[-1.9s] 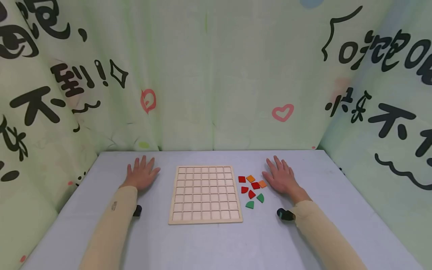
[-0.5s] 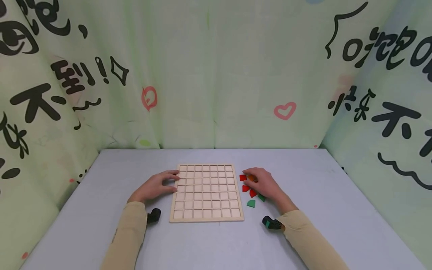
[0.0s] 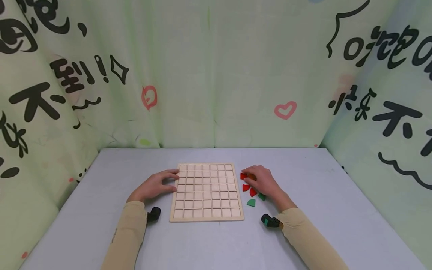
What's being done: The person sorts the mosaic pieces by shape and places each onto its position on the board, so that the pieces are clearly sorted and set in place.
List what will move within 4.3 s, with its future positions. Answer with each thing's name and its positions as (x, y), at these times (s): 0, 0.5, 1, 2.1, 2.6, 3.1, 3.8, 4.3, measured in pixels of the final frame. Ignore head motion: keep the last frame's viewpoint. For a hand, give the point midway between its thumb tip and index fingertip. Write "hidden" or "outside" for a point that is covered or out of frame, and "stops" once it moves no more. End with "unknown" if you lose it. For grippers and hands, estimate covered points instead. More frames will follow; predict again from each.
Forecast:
red square tile: (244, 176) (239, 171) (226, 173) (204, 180) (199, 181) stops
right hand: (248, 175) (243, 170) (229, 172) (209, 178) (204, 179) stops

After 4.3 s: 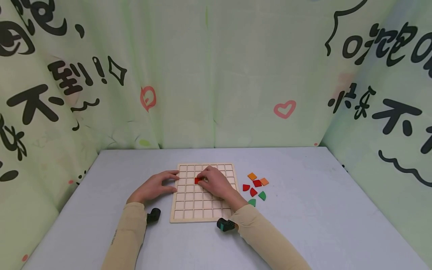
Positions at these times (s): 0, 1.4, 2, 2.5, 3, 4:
orange square tile: (252, 176) (252, 176) (251, 175) (252, 176) (252, 176) (241, 172)
right hand: (204, 179) (248, 173) (255, 174) (254, 175) (255, 175) (244, 171)

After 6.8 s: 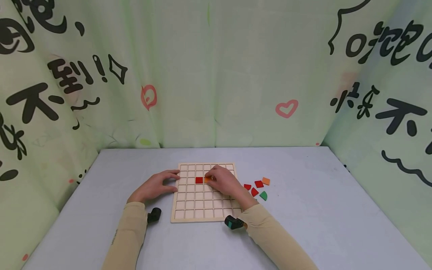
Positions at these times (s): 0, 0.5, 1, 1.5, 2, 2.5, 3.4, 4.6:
right hand: (212, 178) (213, 178) (213, 178) (214, 178) (216, 177) (231, 176) (268, 174) (271, 181)

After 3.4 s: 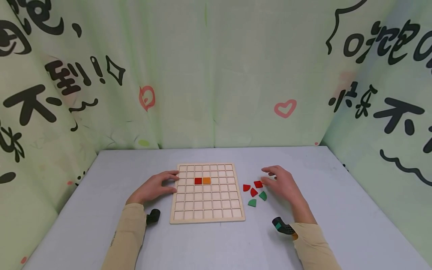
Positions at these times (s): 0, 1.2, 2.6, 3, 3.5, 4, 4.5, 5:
light orange square tile: hidden (264, 182) (253, 176) (231, 179) (218, 181) (215, 180) stops
right hand: (266, 174) (270, 181) (256, 175) (234, 178) (222, 179) stops

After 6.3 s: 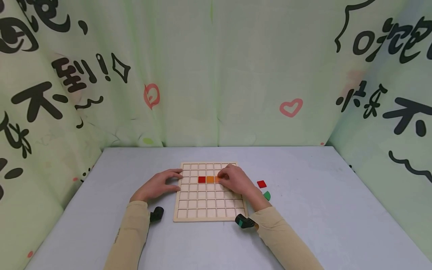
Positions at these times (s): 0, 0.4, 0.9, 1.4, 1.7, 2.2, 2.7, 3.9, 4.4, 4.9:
red square tile: (262, 184) (262, 184) (262, 184) (262, 184) (262, 184) (262, 183) (261, 183) (261, 182) (256, 178) (241, 179)
right hand: (224, 178) (234, 174) (258, 176) (269, 180) (269, 182) (266, 183) (266, 183) (265, 181) (259, 178) (245, 178)

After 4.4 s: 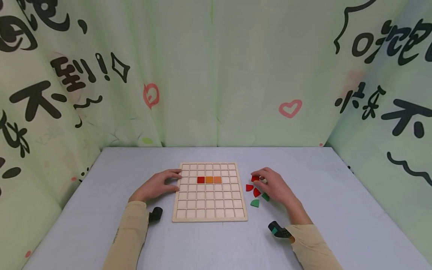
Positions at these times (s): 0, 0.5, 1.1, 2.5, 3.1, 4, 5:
red square tile: (255, 178) (240, 179) (228, 179) stops
right hand: (258, 178) (244, 179) (232, 178) (231, 178) (232, 178) (255, 179) (272, 192)

